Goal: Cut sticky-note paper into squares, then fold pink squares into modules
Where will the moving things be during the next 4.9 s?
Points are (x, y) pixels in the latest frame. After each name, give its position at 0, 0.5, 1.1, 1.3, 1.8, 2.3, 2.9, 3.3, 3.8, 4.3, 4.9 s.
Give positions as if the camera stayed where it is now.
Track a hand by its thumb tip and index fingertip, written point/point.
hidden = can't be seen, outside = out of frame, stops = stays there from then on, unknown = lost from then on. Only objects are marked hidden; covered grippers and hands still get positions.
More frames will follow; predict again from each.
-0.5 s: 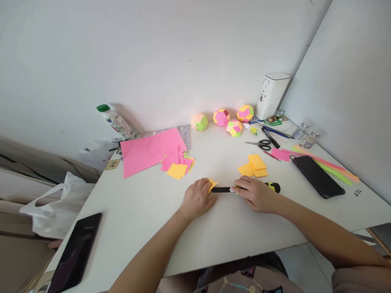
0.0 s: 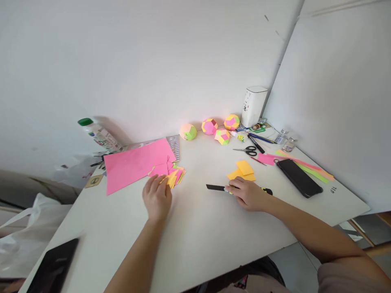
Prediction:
black and yellow utility knife: (238, 190) (251, 169) (252, 172) (253, 173) (253, 173) (253, 170) (256, 170) (255, 170) (240, 188) stops
folded yellow paper: (245, 168) (245, 168) (245, 168) (245, 168) (245, 168) (243, 176) (241, 180) (242, 181) (220, 196) (214, 211) (206, 198)
left hand: (169, 185)/(172, 180) (199, 198)/(203, 187) (200, 198)/(204, 188) (199, 199)/(203, 188) (200, 198)/(204, 188) (200, 199)/(203, 188) (200, 199)/(203, 188) (200, 199)/(203, 188) (199, 198)/(203, 185) (213, 215)/(220, 203) (206, 203)/(211, 202)
right hand: (237, 193)/(225, 190) (247, 169)/(246, 159) (247, 170)/(246, 165) (247, 170)/(246, 166) (244, 169)/(247, 165) (245, 170)/(248, 165) (248, 171)/(251, 165) (249, 172)/(251, 170) (234, 188)/(238, 187) (238, 190)/(233, 184) (234, 188)/(230, 184)

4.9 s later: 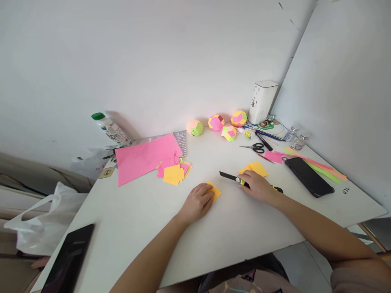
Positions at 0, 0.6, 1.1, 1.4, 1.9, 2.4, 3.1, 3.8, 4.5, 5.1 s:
black and yellow utility knife: (248, 183) (245, 184) (248, 186) (249, 187) stops
left hand: (212, 199)/(216, 198) (212, 198)/(216, 189) (206, 203)/(216, 187) (204, 204)/(215, 185) (204, 199)/(215, 185) (204, 199)/(215, 185) (204, 199)/(215, 186) (205, 201)/(216, 188) (211, 200)/(215, 188) (209, 198)/(215, 190)
right hand: (240, 185)/(236, 181) (238, 188)/(232, 184) (242, 192)/(235, 190) stops

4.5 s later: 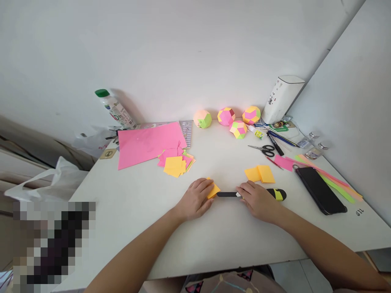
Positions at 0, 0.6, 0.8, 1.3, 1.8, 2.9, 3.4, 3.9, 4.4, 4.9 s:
black and yellow utility knife: (250, 195) (251, 195) (253, 196) (249, 198) (251, 199) (244, 207) (247, 210) (247, 209) (242, 202) (235, 194)
left hand: (211, 200)/(217, 187) (209, 196)/(216, 190) (211, 196)/(216, 193) (209, 193)/(215, 193) (211, 195)/(217, 193) (210, 195)/(213, 194) (210, 196)/(213, 193) (211, 195)/(210, 196) (211, 195)/(210, 195) (211, 194)/(208, 200)
right hand: (242, 197)/(235, 192) (242, 198)/(236, 193) (244, 200)/(238, 195) (238, 201)/(233, 195) (244, 202)/(235, 190) (247, 209)/(236, 198) (248, 212)/(237, 201) (247, 211)/(237, 200) (243, 205)/(233, 193) (234, 195)/(227, 185)

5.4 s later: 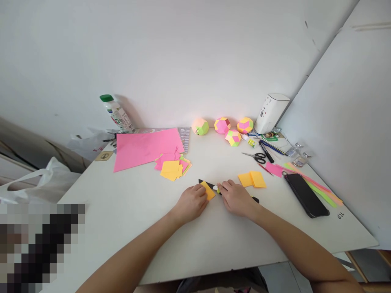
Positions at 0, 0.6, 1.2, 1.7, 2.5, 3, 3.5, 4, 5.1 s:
black and yellow utility knife: (227, 192) (228, 190) (232, 194) (232, 194) (234, 198) (235, 199) (234, 198) (234, 204) (231, 202)
folded yellow paper: (208, 191) (208, 192) (203, 191) (196, 190) (200, 190) (199, 190) (198, 190) (202, 190) (204, 190)
yellow paper square: hidden hidden (200, 184) (170, 167) (170, 171) stops
left hand: (206, 198)/(202, 204) (208, 200)/(205, 201) (199, 191)/(207, 185) (183, 176)/(186, 171) (194, 188)/(201, 188) (195, 190)/(201, 188) (199, 197)/(202, 189) (202, 195)/(200, 198) (202, 193)/(199, 201)
right hand: (224, 196)/(218, 185) (227, 195)/(218, 185) (232, 196)/(221, 190) (233, 198)/(221, 191) (236, 201)/(223, 198) (236, 201)/(224, 198) (235, 200)/(224, 195) (236, 207)/(226, 201) (231, 204)/(224, 196)

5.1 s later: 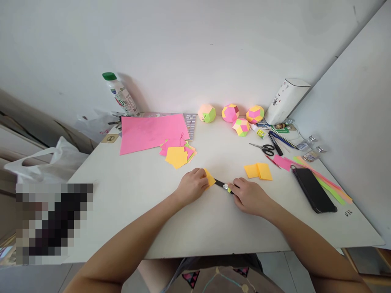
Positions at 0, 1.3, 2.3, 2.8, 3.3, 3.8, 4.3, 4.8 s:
black and yellow utility knife: (236, 192) (229, 181) (237, 186) (247, 179) (243, 184) (244, 190) stops
left hand: (207, 181)/(204, 189) (206, 182)/(203, 188) (178, 160)/(183, 158) (201, 181)/(205, 182) (202, 177)/(200, 183) (200, 179)/(207, 181) (203, 182)/(210, 179) (203, 181)/(209, 180)
right hand: (236, 195)/(228, 186) (227, 184)/(220, 176) (237, 189)/(226, 182) (244, 182)/(235, 175) (243, 186)/(232, 181) (245, 193)/(232, 191) stops

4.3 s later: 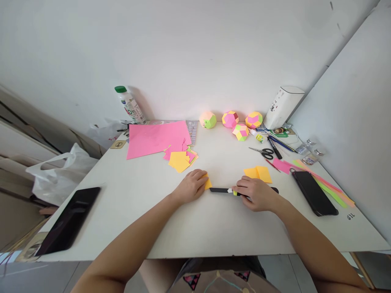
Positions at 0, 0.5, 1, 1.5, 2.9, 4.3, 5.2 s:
black and yellow utility knife: (243, 192) (242, 195) (241, 204) (240, 205) (237, 196) (242, 187) (241, 189)
folded yellow paper: (208, 182) (208, 183) (213, 187) (213, 187) (212, 187) (207, 191) (206, 189)
left hand: (204, 185)/(210, 182) (204, 184)/(210, 183) (209, 188)/(213, 188) (209, 189)/(212, 189) (208, 189)/(208, 191) (211, 200)/(213, 185) (209, 198)/(214, 182)
right hand: (243, 194)/(232, 192) (242, 197)/(232, 194) (242, 206)/(233, 203) (241, 208)/(233, 204) (236, 197)/(228, 191) (241, 191)/(230, 187) (240, 192)/(228, 190)

